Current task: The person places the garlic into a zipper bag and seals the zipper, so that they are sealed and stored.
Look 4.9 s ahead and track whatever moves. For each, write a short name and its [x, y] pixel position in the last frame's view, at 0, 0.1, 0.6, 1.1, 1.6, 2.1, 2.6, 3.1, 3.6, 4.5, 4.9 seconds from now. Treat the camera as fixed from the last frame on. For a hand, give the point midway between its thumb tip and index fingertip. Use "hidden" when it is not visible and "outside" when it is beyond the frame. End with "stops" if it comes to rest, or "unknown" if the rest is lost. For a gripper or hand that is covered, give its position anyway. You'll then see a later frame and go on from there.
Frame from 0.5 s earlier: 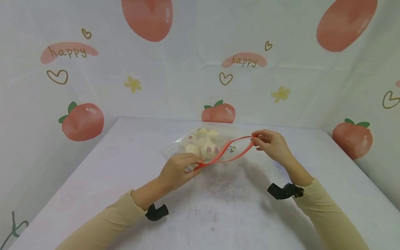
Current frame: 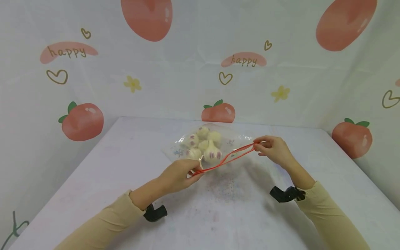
clear red-zipper bag of garlic: [211, 149] [210, 150] [207, 152] [206, 155] stops
left hand: [199, 177] [198, 178] [199, 186] [199, 190] [211, 189] [236, 149] [245, 135] [249, 133] [249, 135] [246, 137] [245, 137]
right hand: [253, 145] [253, 146] [250, 149] [251, 154] [248, 152] [246, 152] [247, 147] [248, 144] [248, 144] [246, 139] [247, 141]

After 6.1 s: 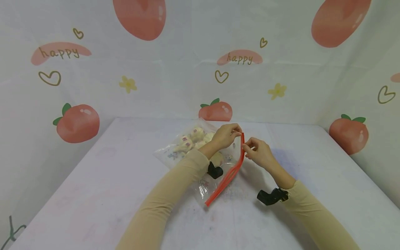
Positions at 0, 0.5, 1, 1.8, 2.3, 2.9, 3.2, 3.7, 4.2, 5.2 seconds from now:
left hand: [240, 134] [239, 133] [238, 131] [236, 129] [234, 127] [232, 125] [231, 123] [231, 122] [229, 120] [226, 116]
right hand: [243, 148] [242, 150] [240, 155] [238, 159] [235, 162] [232, 169] [231, 171] [229, 176] [227, 180] [221, 190]

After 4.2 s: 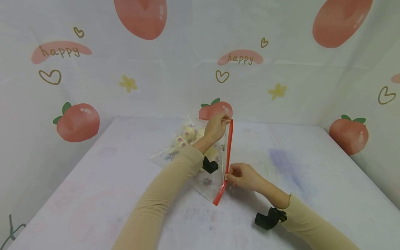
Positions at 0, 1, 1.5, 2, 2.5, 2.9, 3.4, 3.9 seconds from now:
clear red-zipper bag of garlic: [196, 155] [195, 154] [195, 153] [194, 153] [195, 154] [201, 153] [203, 153] [209, 155]
left hand: [229, 120] [226, 116] [225, 115] [225, 114] [224, 116] [212, 115] [170, 134] [173, 148]
right hand: [227, 180] [221, 190] [219, 194] [217, 200] [218, 185] [227, 164] [237, 160] [246, 158]

